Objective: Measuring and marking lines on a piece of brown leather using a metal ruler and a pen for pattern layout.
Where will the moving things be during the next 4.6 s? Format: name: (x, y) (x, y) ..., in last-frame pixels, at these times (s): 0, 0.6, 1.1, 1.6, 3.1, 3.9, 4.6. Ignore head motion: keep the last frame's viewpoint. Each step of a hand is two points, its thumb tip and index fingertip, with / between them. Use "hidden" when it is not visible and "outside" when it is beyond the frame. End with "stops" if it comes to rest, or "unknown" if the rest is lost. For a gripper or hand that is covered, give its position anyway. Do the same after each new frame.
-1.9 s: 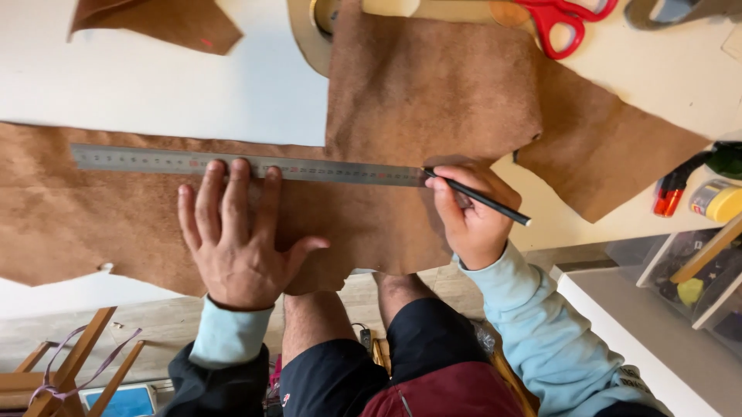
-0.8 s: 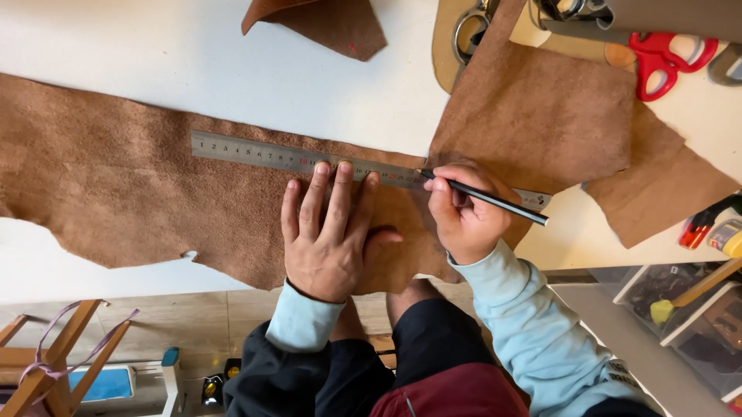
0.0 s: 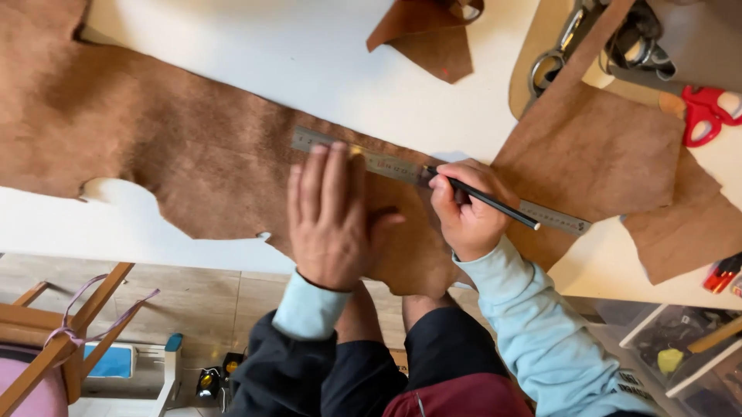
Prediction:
metal ruler: (420, 174) (450, 190) (428, 184) (462, 203) (443, 198) (453, 198) (428, 190)
black pen: (481, 197) (383, 165) (349, 148) (427, 159) (362, 210) (373, 215) (340, 208)
left hand: (406, 215)/(360, 155) (392, 222)/(358, 162) (381, 219)/(355, 166) (383, 220)/(356, 162) (319, 133)/(322, 144) (326, 145)/(345, 140) (310, 137)/(320, 156)
right hand: (436, 172)/(436, 166) (342, 146)/(338, 134) (305, 133)/(299, 123) (367, 144)/(367, 135) (338, 188)/(341, 193) (349, 195)/(349, 195) (313, 183)/(314, 186)

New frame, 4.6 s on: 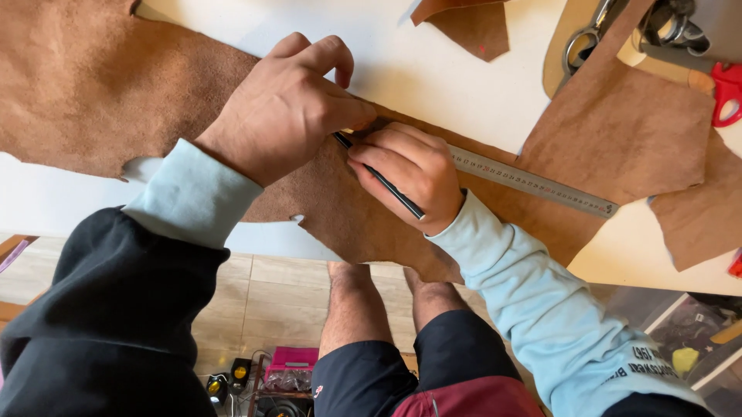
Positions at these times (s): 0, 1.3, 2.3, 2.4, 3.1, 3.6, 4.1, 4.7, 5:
metal ruler: (464, 161) (530, 172) (550, 177) (550, 177) (541, 175) (533, 172) (524, 171) (514, 172) (500, 169)
black pen: (379, 176) (659, 271) (661, 266) (655, 268) (647, 268) (625, 259) (636, 259) (623, 260) (601, 250)
left hand: (346, 109)/(355, 128) (606, 216)/(601, 213) (619, 196)/(596, 205) (618, 197)/(597, 206) (612, 195)/(603, 200) (608, 192)/(595, 201) (612, 203)/(610, 199) (517, 214)/(496, 168) (496, 206)/(489, 167)
right hand: (352, 151)/(354, 153) (648, 254)/(635, 248) (652, 247)/(638, 243) (646, 249)/(633, 243) (641, 246)/(631, 240) (620, 240)/(606, 235) (629, 240)/(611, 235) (612, 240)/(604, 235) (587, 228)/(579, 225)

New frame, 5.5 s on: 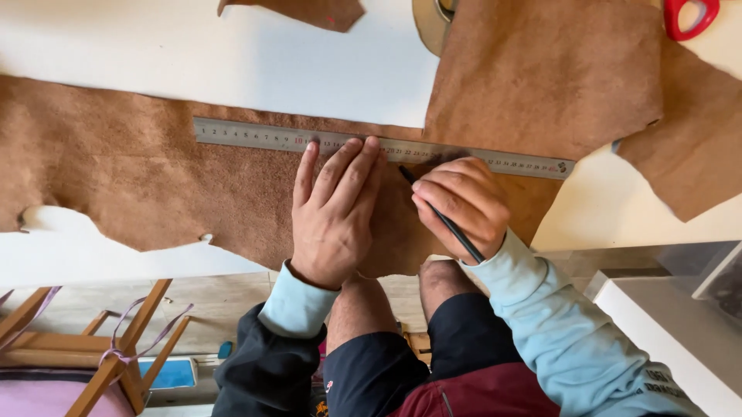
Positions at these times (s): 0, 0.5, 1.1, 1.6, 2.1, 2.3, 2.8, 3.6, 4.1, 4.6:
metal ruler: (392, 149) (387, 148) (369, 145) (349, 146) (355, 149) (365, 152) (363, 143) (269, 158) (82, 127) (81, 117)
black pen: (442, 215) (447, 203) (372, 198) (328, 203) (351, 235) (451, 256) (527, 181) (418, 198) (298, 163) (295, 166)
left hand: (365, 192)/(384, 151) (317, 181)/(343, 137) (228, 170)/(231, 125) (219, 165)/(216, 113) (231, 169)/(242, 125) (268, 164)/(250, 124) (249, 194)/(160, 165) outside outside outside
right hand: (415, 193)/(416, 191) (418, 181)/(419, 177) (341, 178)/(345, 177) (296, 182)/(297, 178) (321, 231)/(317, 213) (429, 239)/(421, 217) (490, 180)/(504, 153) (392, 199)/(392, 176) (272, 153)/(266, 135) (273, 143)/(274, 141)

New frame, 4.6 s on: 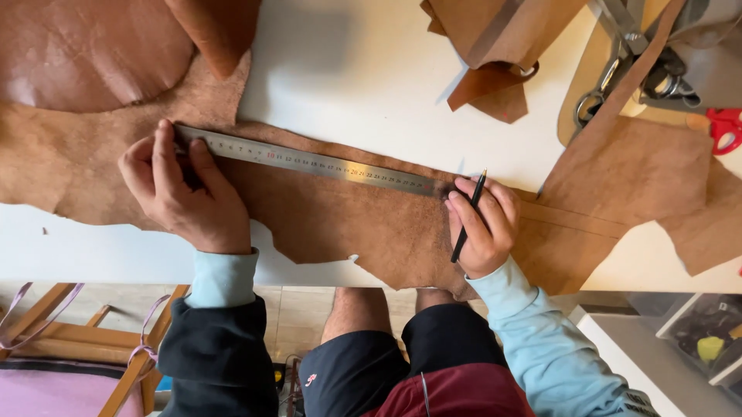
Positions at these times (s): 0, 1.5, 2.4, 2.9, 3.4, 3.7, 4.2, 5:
metal ruler: (330, 167) (337, 168) (362, 173) stops
black pen: (468, 217) (471, 217) (519, 226) (524, 223) stops
left hand: (185, 137)/(163, 119) (310, 185)/(273, 146) stops
right hand: (452, 197)/(451, 196) (461, 198)/(453, 199) (497, 214)/(503, 206) (505, 211)/(508, 204) stops

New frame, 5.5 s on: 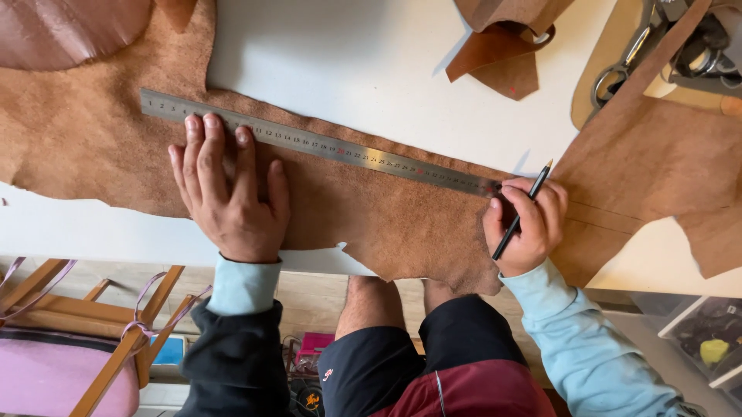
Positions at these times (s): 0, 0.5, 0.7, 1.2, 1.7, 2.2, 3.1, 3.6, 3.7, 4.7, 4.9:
metal ruler: (342, 151) (331, 152) (326, 150) (326, 147) (316, 146) (300, 145) (259, 140) (267, 148) (300, 148) (325, 147) (320, 146)
black pen: (522, 211) (518, 213) (515, 242) (448, 165) (423, 160) (340, 141) (186, 107) (201, 96) (325, 135) (424, 212) (421, 212)
left hand: (272, 161)/(247, 127) (342, 147)/(246, 129) (342, 149)/(244, 130) (344, 146)/(245, 128) (344, 144)/(244, 127) (328, 147)/(238, 124) (285, 151)/(235, 121) (289, 165)/(241, 129) (322, 147)/(238, 123) (340, 145)/(247, 125) (337, 144)/(243, 124)
right hand: (498, 199)/(504, 190) (491, 205)/(499, 188) (530, 251)/(479, 202) (414, 157)/(412, 155) (387, 152)/(387, 149) (304, 136)/(301, 131) (152, 102)/(147, 99) (156, 91)/(169, 89) (278, 123)/(295, 119) (399, 196)/(405, 193) (395, 196)/(400, 192)

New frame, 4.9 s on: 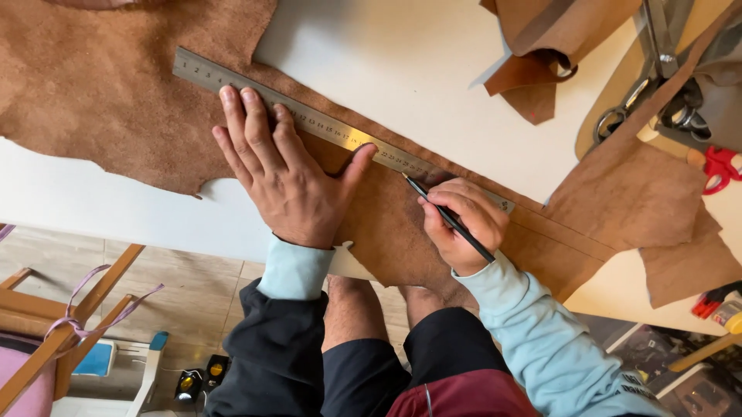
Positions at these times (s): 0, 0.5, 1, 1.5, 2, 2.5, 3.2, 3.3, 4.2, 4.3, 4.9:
metal ruler: (359, 140) (355, 138) (332, 131) (340, 169) (357, 179) (360, 153) (373, 152) (366, 147) (372, 151) (367, 149) (359, 145)
black pen: (449, 218) (435, 215) (342, 182) (193, 100) (230, 115) (213, 102) (486, 356) (485, 360) (517, 229) (514, 225) (504, 211)
left hand: (379, 140)/(283, 106) (378, 141)/(282, 103) (283, 144)/(261, 106) (313, 90)/(250, 54) (340, 94)/(270, 72) (329, 93)/(269, 79) (346, 142)/(293, 128) (323, 145)/(292, 123) (310, 135)/(283, 120) (306, 135)/(281, 119) (309, 140)/(284, 110)
right hand: (425, 199)/(429, 197) (410, 197)/(416, 192) (314, 163)/(314, 155) (208, 180)/(206, 154) (188, 196)/(177, 178) (233, 250)/(209, 235) (477, 351)/(468, 340) (476, 361)/(466, 346) (497, 222)/(503, 207) (492, 219)/(499, 204) (483, 209)/(493, 192)

